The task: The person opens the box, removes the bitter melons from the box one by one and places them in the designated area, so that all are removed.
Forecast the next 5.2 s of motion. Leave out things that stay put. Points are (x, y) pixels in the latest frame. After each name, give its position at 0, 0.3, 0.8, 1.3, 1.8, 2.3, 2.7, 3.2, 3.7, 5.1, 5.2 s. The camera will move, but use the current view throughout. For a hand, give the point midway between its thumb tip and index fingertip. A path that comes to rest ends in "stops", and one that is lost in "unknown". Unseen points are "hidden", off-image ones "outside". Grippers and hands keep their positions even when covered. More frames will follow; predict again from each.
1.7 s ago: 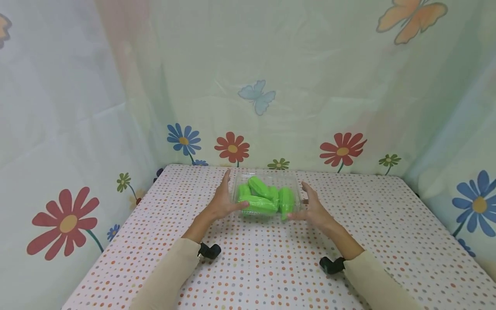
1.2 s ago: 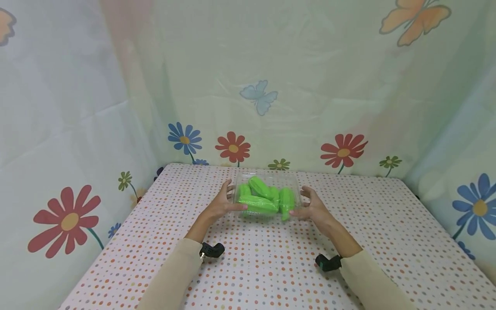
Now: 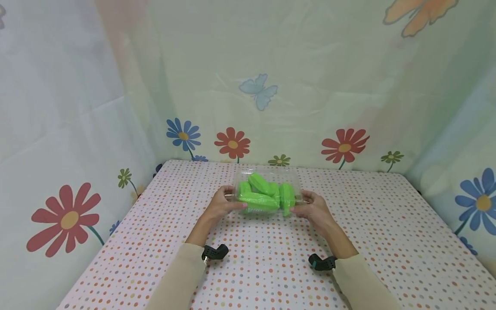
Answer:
left hand: (251, 195) (251, 198) (251, 202) (251, 201) (249, 203) (247, 204) (245, 202) (235, 193) (237, 183) (241, 191) (240, 191)
right hand: (307, 199) (307, 200) (305, 202) (303, 205) (305, 207) (306, 209) (307, 207) (307, 202) (308, 179) (304, 163) (304, 163)

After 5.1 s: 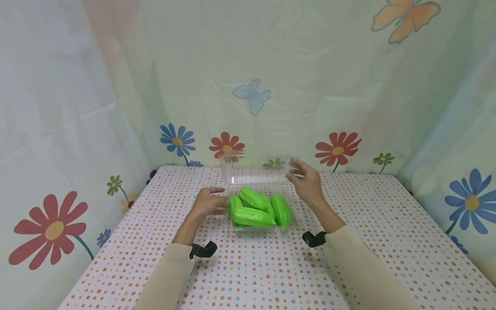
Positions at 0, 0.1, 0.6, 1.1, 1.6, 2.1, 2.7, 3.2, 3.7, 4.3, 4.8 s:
clear plastic clamshell box: (259, 205) (259, 206) (258, 211) (258, 214) stops
right hand: (299, 166) (300, 166) (301, 164) (301, 171) (300, 178) (299, 183) (299, 184) (302, 182) (292, 173) (277, 175) (268, 175)

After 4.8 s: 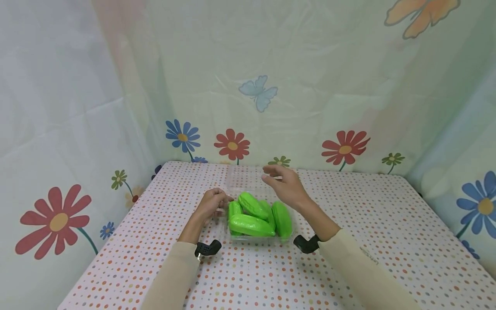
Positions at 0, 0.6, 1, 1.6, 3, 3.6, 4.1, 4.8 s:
right hand: (274, 173) (262, 188) (259, 195) (260, 197) (259, 200) (260, 199) (262, 198) (264, 195)

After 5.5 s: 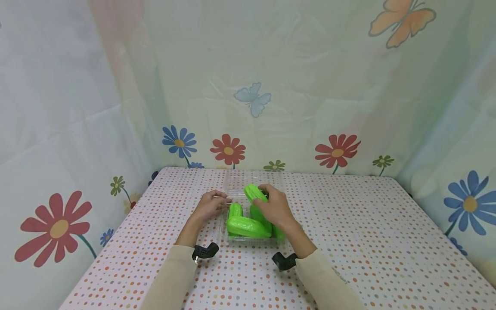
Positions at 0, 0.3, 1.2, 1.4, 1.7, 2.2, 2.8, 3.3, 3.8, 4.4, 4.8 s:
green bitter melon: (257, 195) (261, 193) (269, 190) (272, 190) (276, 189) (286, 186) (297, 185) (300, 188) (301, 194) (301, 199) (302, 200)
right hand: (267, 192) (272, 189) (280, 186) (283, 185) (288, 183) (298, 179) (310, 179) (313, 182) (313, 186) (313, 192) (314, 194)

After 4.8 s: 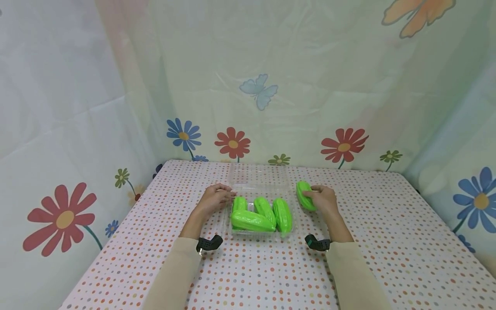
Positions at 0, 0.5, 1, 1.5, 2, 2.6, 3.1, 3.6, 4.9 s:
right hand: (319, 189) (318, 190) (318, 190) (318, 191) (317, 191) (317, 190) (320, 188) (324, 182) (312, 174)

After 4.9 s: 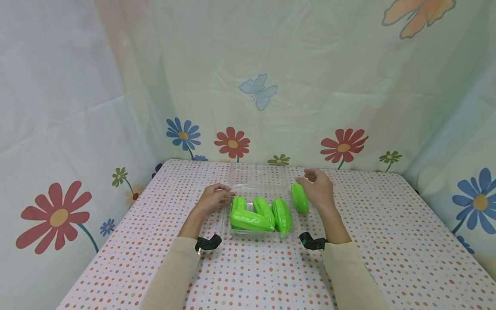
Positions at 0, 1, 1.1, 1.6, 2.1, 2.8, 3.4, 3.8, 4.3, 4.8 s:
right hand: (312, 174) (287, 181) (284, 184) (268, 195) (259, 205) (253, 215) (251, 218) (252, 217) (252, 214) (252, 211)

